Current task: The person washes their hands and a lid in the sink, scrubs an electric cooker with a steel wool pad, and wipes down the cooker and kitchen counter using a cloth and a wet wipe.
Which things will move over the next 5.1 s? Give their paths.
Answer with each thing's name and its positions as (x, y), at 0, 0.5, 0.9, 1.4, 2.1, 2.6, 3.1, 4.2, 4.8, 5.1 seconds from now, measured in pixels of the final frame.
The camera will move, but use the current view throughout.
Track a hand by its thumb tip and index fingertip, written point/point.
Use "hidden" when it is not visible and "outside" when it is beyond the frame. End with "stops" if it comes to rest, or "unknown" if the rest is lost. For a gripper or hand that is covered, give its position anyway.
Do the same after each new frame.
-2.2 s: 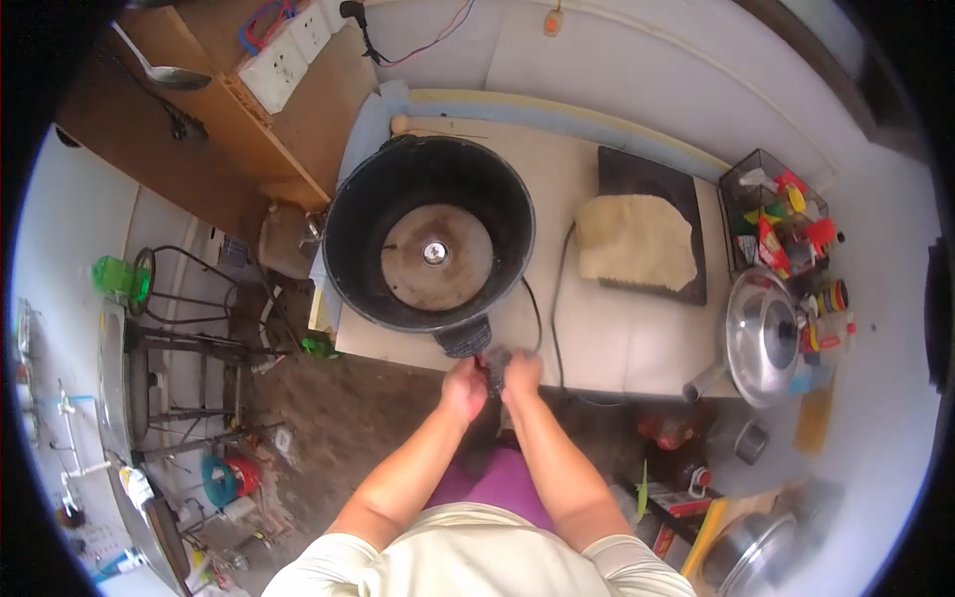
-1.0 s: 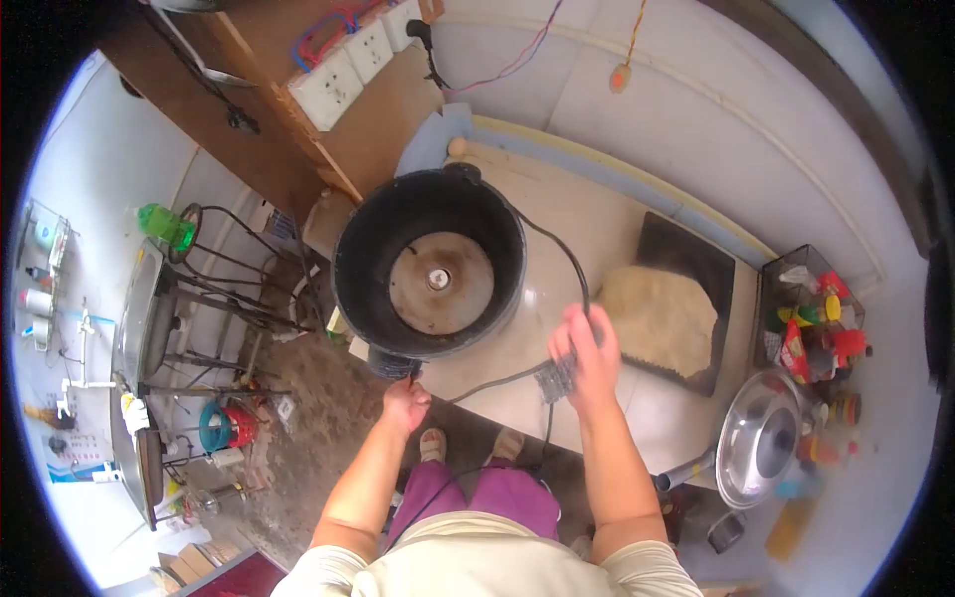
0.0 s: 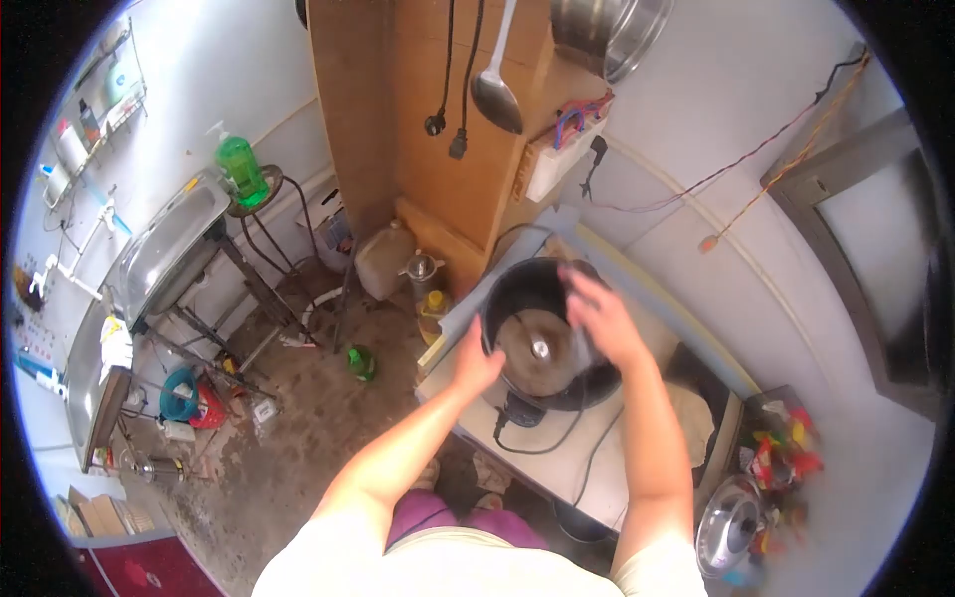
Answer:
black cooker power cord: (569, 430) (415, 373) (404, 385) (426, 526) (518, 543) (527, 527) (530, 508) (503, 461) stops
steel wool pad: (583, 346) (489, 440) (451, 441) (475, 554) (507, 581) (545, 590) (596, 596) (610, 385) (635, 349) (638, 337)
left hand: (505, 347)/(477, 315) (330, 318)/(345, 313) (340, 361)/(352, 373) (434, 491)/(450, 504) (500, 582)/(489, 581) (459, 575)/(468, 567) (472, 540)/(492, 536) (597, 410)/(589, 389) (581, 423)/(571, 414) (581, 424)/(572, 412)
right hand: (572, 301)/(567, 274) (478, 417)/(484, 408) (448, 402)/(467, 369) (468, 511)/(466, 498) (509, 531)/(503, 520) (551, 555)/(552, 545) (616, 569)/(624, 569) (605, 393)/(623, 379) (631, 351)/(642, 345) (635, 336)/(642, 333)

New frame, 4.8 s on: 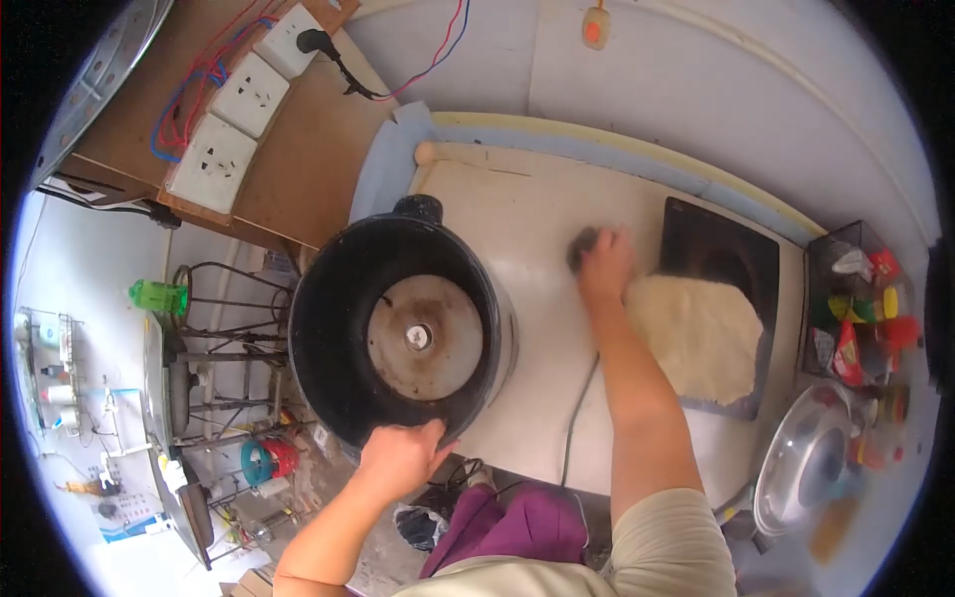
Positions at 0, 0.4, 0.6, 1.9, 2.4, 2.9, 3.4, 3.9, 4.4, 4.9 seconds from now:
steel wool pad: (582, 249) (593, 220) (593, 201) (529, 340) (550, 364) (550, 364) (554, 361) (671, 337) (701, 370) (701, 370)
beige cloth: (697, 337) (697, 337) (697, 337) (697, 337) (697, 337) (691, 345) (532, 458) (523, 479) (551, 448) (523, 392)
left hand: (456, 445)/(432, 439) (456, 446)/(435, 435) (447, 455)/(439, 427) (462, 444)/(433, 431) (533, 493)/(555, 471) (557, 472)/(564, 446) (517, 460)/(515, 427) (502, 455)/(512, 440) (522, 422)/(552, 420) (483, 400)/(470, 365)
right hand: (582, 250)/(601, 232) (592, 218)/(604, 207) (587, 207)/(600, 195) (523, 344)/(531, 318) (661, 341)/(683, 311) (657, 348)/(664, 338) (571, 374)/(580, 346) (669, 369)/(695, 340) (565, 455)/(601, 402) (531, 392)/(545, 363)

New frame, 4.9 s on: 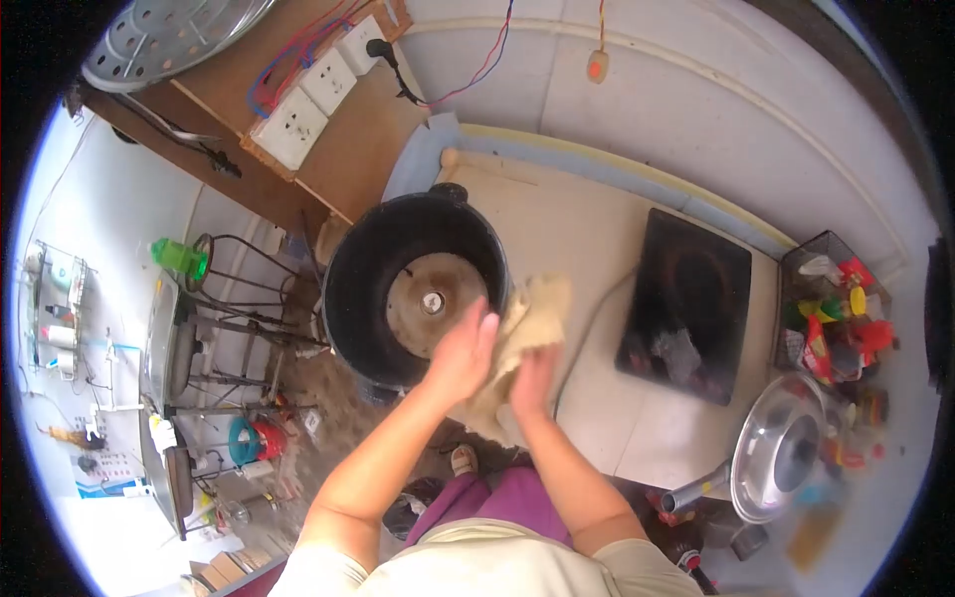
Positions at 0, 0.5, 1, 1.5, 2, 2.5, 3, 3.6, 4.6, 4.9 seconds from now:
beige cloth: (522, 343) (507, 273) (533, 313) (512, 321) (511, 327) (516, 350) (529, 311) (520, 346) (519, 344) (511, 360)
left hand: (494, 330)/(484, 307) (506, 341)/(493, 299) (506, 347)/(490, 308) (509, 319)/(487, 301) (503, 308)/(481, 292) (504, 311)/(486, 293) stops
right hand: (529, 345)/(541, 324) (511, 256)/(510, 254) (523, 308)/(523, 296) (507, 319)/(520, 305) (507, 322)/(517, 312) (518, 330)/(531, 315) (533, 306)/(532, 285) (522, 333)/(520, 308) (524, 326)/(516, 308) (513, 346)/(506, 330)

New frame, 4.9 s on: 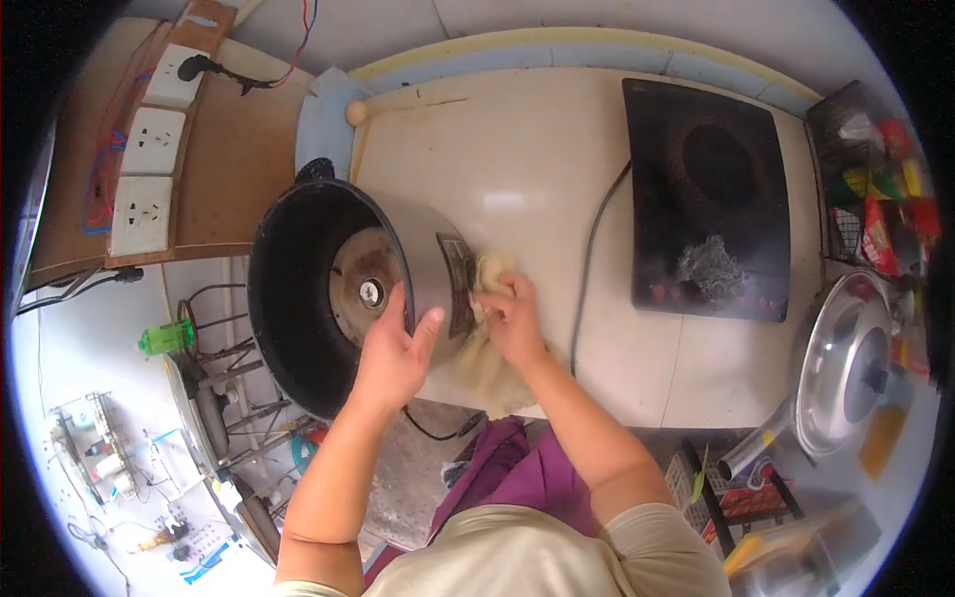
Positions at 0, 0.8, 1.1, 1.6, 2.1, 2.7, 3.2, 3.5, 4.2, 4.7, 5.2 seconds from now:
electric cooker with black interior: (358, 296) (358, 298) (357, 299) (358, 296) (361, 273) (364, 261) (364, 253) (378, 257) (421, 223) (427, 239) (432, 234)
beige cloth: (492, 336) (546, 135) (495, 196) (509, 226) (489, 417) (464, 338) (411, 313) (406, 243) (477, 270) (425, 168) (489, 238)
left hand: (437, 311)/(413, 283) (439, 321)/(412, 301) (440, 320)/(408, 287) (434, 309)/(403, 283) (410, 311)/(406, 276) (363, 431)/(352, 400) (371, 416)/(360, 399) (369, 417)/(359, 408) (353, 389)/(345, 380) (366, 403)/(354, 402) (364, 397)/(354, 398)
right hand: (493, 313)/(476, 299) (539, 122)/(573, 87) (500, 197)/(502, 161) (516, 229)/(517, 201) (494, 412)/(480, 403) (465, 335)/(474, 314) (400, 322)/(439, 263) (400, 233)/(382, 167) (411, 302)/(423, 269) (400, 208)/(395, 188) (447, 332)/(460, 318)

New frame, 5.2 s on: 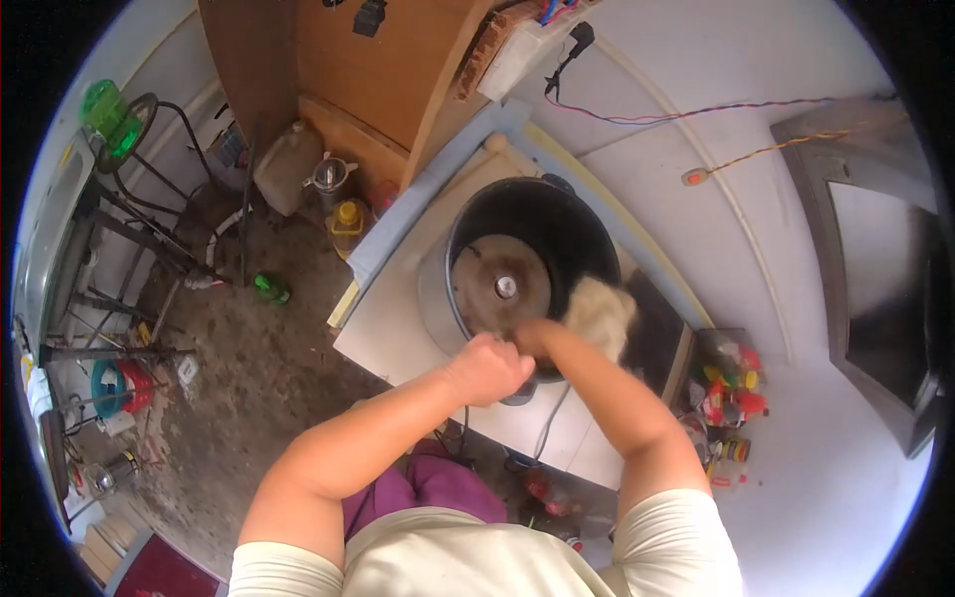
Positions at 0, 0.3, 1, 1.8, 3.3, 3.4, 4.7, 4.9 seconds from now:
beige cloth: (597, 316) (470, 293) (521, 277) (274, 405) (454, 463) (516, 452) (516, 431) (516, 431)
white wet wipe: hidden hidden hidden hidden hidden hidden (290, 510) (307, 488)
left hand: (508, 373)/(507, 370) (510, 375)/(509, 372) (541, 402)/(523, 358) (188, 456)/(197, 452) (385, 543)/(397, 520) (375, 541)/(382, 514) (287, 562)/(286, 549) (299, 557)/(301, 545)
right hand: (516, 352)/(516, 347) (473, 280)/(460, 271) (591, 305)/(559, 270) (256, 395)/(250, 396) (510, 499)/(501, 482) (564, 474)/(557, 455) (305, 516)/(307, 515) (315, 493)/(315, 492)

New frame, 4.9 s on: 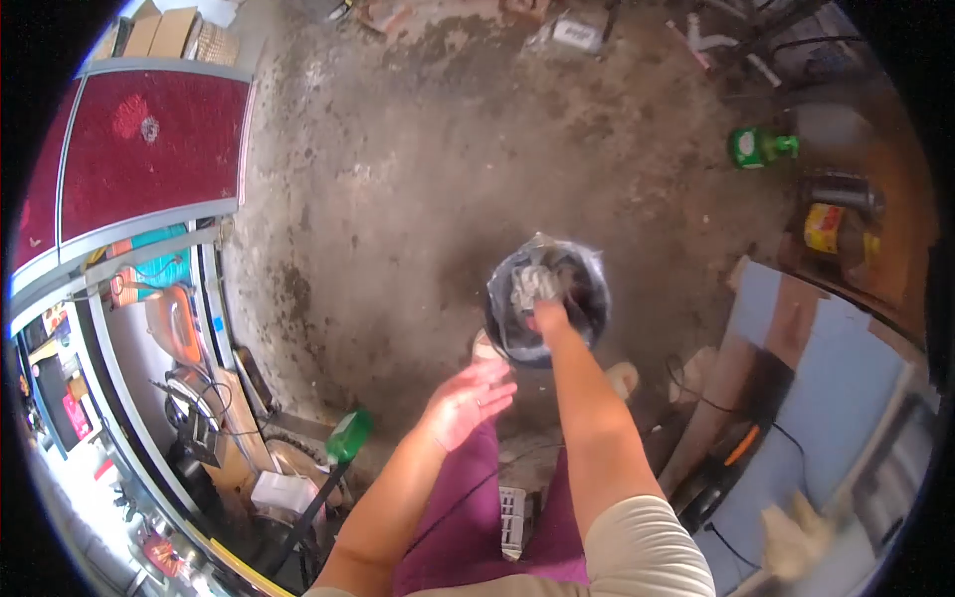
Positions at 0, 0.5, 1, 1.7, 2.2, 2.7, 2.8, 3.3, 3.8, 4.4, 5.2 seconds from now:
white wet wipe: (534, 288) (552, 327) (754, 571) hidden hidden hidden hidden hidden hidden hidden (912, 450)
left hand: (484, 382)/(497, 361) (495, 360)/(501, 348) outside unknown
right hand: (537, 305)/(533, 302) (535, 392)/(554, 390) (716, 590)/(757, 564) unknown

